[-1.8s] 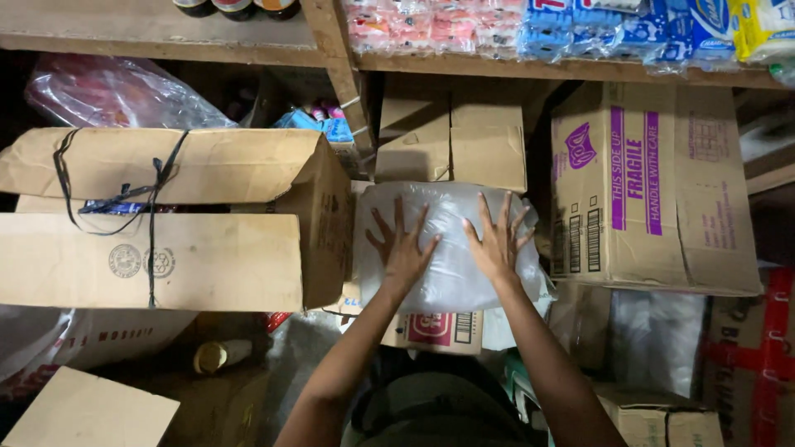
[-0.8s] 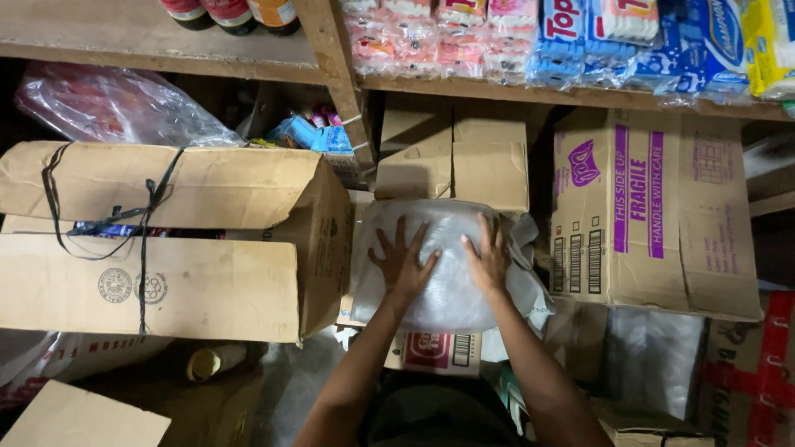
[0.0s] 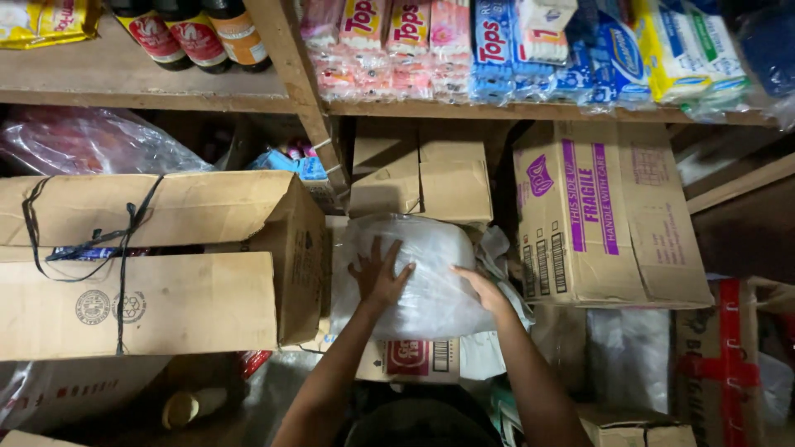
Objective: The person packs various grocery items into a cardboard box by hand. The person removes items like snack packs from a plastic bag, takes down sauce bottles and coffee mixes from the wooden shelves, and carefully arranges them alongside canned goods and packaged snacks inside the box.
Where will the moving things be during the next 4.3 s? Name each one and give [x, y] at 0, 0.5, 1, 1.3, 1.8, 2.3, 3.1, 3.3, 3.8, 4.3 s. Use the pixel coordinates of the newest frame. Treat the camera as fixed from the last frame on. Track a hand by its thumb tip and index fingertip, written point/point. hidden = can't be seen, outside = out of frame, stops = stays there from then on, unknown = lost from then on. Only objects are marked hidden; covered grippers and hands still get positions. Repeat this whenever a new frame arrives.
bundle of translucent plastic bags: [416, 276] [512, 215] [630, 206] [637, 199] [616, 193] stops
cardboard box of groceries: [149, 264] [149, 264] [149, 264] [149, 264] [149, 264] [149, 264] [149, 264] [149, 264] [149, 264] [103, 243]
dark tying string: [124, 233] [124, 233] [124, 233] [124, 233] [124, 233] [124, 233] [124, 233] [124, 233] [69, 217] outside
left hand: [414, 266]/[397, 240] [383, 296]/[366, 266] [349, 335]/[335, 312] [349, 349]/[327, 332] [312, 355]/[310, 339] [196, 350]/[192, 337] [50, 287]/[33, 272] [48, 247]/[31, 222] [48, 272]/[43, 234] outside
right hand: [460, 278]/[449, 264] [555, 259]/[545, 251] [625, 249]/[633, 237] [646, 251]/[680, 244] [507, 233]/[513, 225] [252, 258]/[253, 244] [151, 291]/[159, 241] [154, 282]/[163, 236] [153, 272]/[169, 226] [160, 273]/[171, 229]

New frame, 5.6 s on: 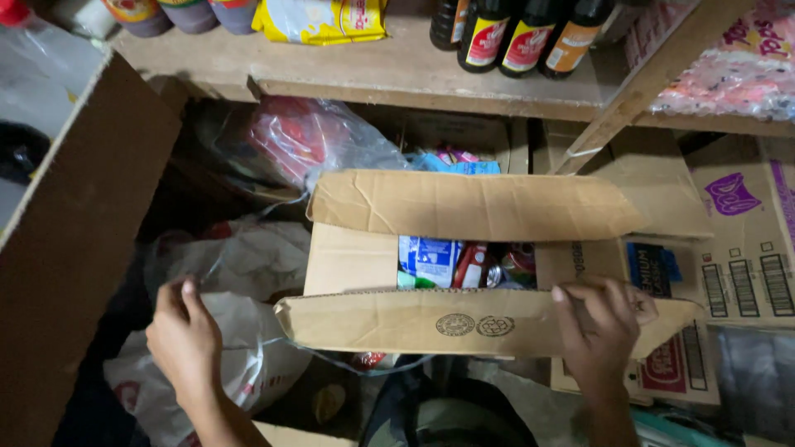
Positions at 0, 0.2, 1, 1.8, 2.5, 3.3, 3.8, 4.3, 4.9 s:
dark tying string: [255, 329] [284, 369] hidden hidden hidden hidden hidden hidden hidden
left hand: [192, 284]/[192, 284] [238, 309]/[226, 300] [388, 344]/[369, 317] [397, 141]/[390, 102] [356, 135]/[337, 104] [371, 140]/[345, 149] [405, 223]/[406, 197] [258, 193]/[281, 153] [301, 228]/[339, 229]
right hand: [557, 290]/[569, 289] [575, 341]/[579, 331] [533, 386]/[530, 378] [523, 383]/[522, 372] [582, 160]/[605, 132] [511, 240]/[543, 179] [718, 243]/[739, 204] [635, 247]/[643, 239] [635, 247]/[611, 243]

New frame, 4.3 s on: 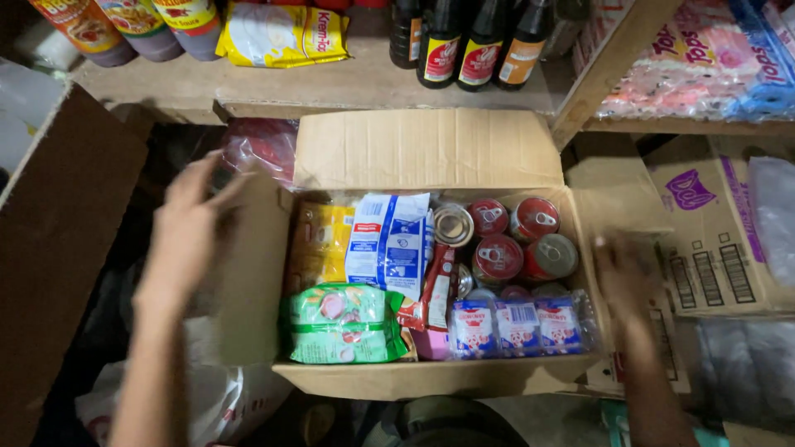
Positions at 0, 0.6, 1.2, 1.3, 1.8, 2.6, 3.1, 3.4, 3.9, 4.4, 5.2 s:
blue and white pouch: [390, 242] [390, 242] [390, 242] [390, 242] [407, 232] [451, 192] [381, 199] [341, 152] [340, 10] outside [378, 24]
left hand: [231, 215]/[251, 175] [279, 245]/[319, 243] [342, 238]/[334, 226] [373, 238]/[365, 233] [394, 255]/[367, 221] [407, 274]/[393, 217] [394, 237]/[399, 219] [326, 177]/[341, 171] [334, 17]/[330, 8] outside [375, 20]/[333, 22]
right hand: [600, 241]/[608, 232] [601, 241]/[579, 238] [524, 225]/[524, 221] [465, 230]/[471, 225] [429, 238]/[444, 221] [465, 213]/[501, 178] [384, 272]/[390, 217] [431, 220]/[441, 188] [421, 231]/[437, 193] [424, 235]/[436, 199] [424, 228]/[438, 196]

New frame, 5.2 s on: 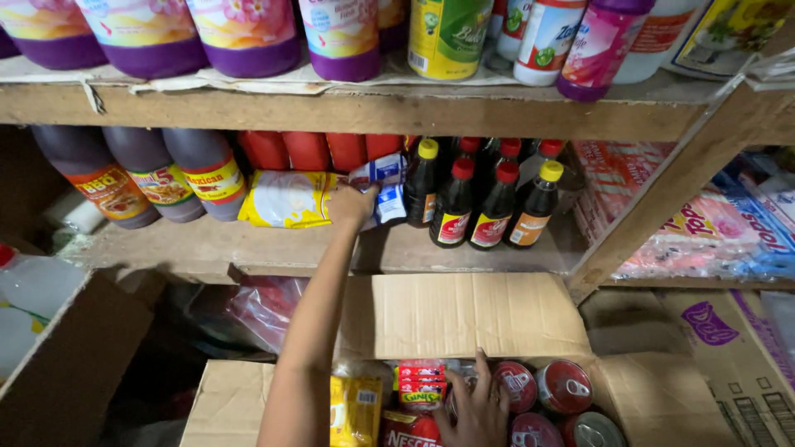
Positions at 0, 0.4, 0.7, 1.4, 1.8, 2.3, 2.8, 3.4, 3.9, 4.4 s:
blue and white pouch: [381, 189] [377, 190] [384, 185] [377, 193] [382, 194] [383, 205] stops
green snack pack: outside outside outside outside outside outside outside [362, 186] [371, 185] [381, 183]
left hand: [378, 184]/[340, 186] [372, 175]/[334, 161] [364, 168]/[353, 164] [407, 183]/[399, 159] [407, 208]/[397, 183] outside/[380, 435] outside [353, 162]/[351, 161] unknown
right hand: [438, 403]/[450, 364] [439, 402]/[451, 362] [440, 400]/[449, 356] [444, 394]/[455, 364] [447, 386]/[457, 354] [446, 382]/[457, 355] [446, 380]/[455, 352] [448, 376]/[459, 349] [449, 376]/[458, 346] [444, 371]/[455, 347]

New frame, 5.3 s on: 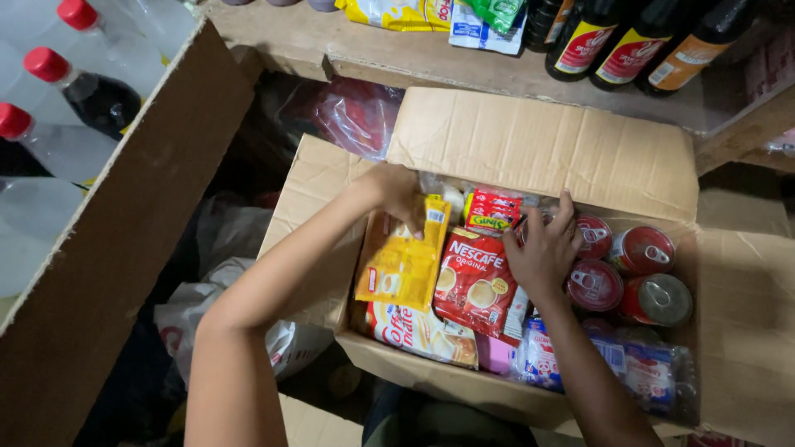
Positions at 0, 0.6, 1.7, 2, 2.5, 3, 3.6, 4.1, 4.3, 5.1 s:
yellow sachet strip: [404, 258] [431, 79] outside outside stops
red Nescafe sachet bundle: [479, 286] [479, 286] [479, 286] [479, 286] [479, 286] [473, 285] [482, 300] [508, 309] [487, 231] [498, 283]
left hand: [410, 238]/[402, 210] [384, 86]/[392, 55] outside [434, 7]/outside [479, 242]/[481, 213] [456, 274]/[472, 250] [456, 296]/[475, 244] [467, 316]/[468, 259] [460, 243]/[432, 185] [439, 280]/[440, 269]
right hand: [507, 230]/[526, 211] [511, 228]/[530, 207] [508, 228]/[524, 206] [505, 226]/[522, 206] [504, 227]/[525, 209] [535, 215]/[538, 210] [550, 210]/[542, 207] [566, 229]/[535, 213] [566, 251]/[546, 227] [552, 325]/[558, 294]

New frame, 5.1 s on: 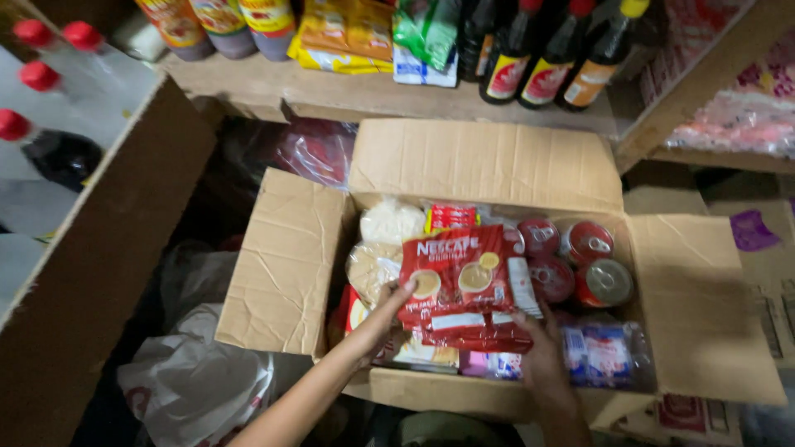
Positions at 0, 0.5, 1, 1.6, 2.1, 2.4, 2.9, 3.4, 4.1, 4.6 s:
red Nescafe sachet bundle: [465, 286] [447, 340] [461, 358] [571, 103] outside outside outside outside hidden hidden
left hand: [410, 287]/[411, 281] [392, 318]/[422, 322] [417, 324]/[429, 301] [415, 269]/[419, 256] [438, 279]/[438, 269] [439, 282]/[437, 273] [441, 284]/[436, 276] [436, 279]/[432, 270] [428, 299]/[421, 278] [425, 338]/[418, 307]
right hand: [518, 317]/[520, 291] [516, 395]/[531, 319] [521, 372]/[535, 318] [636, 102]/[610, 97] outside outside outside outside [528, 333]/[520, 297] [535, 359]/[537, 313]

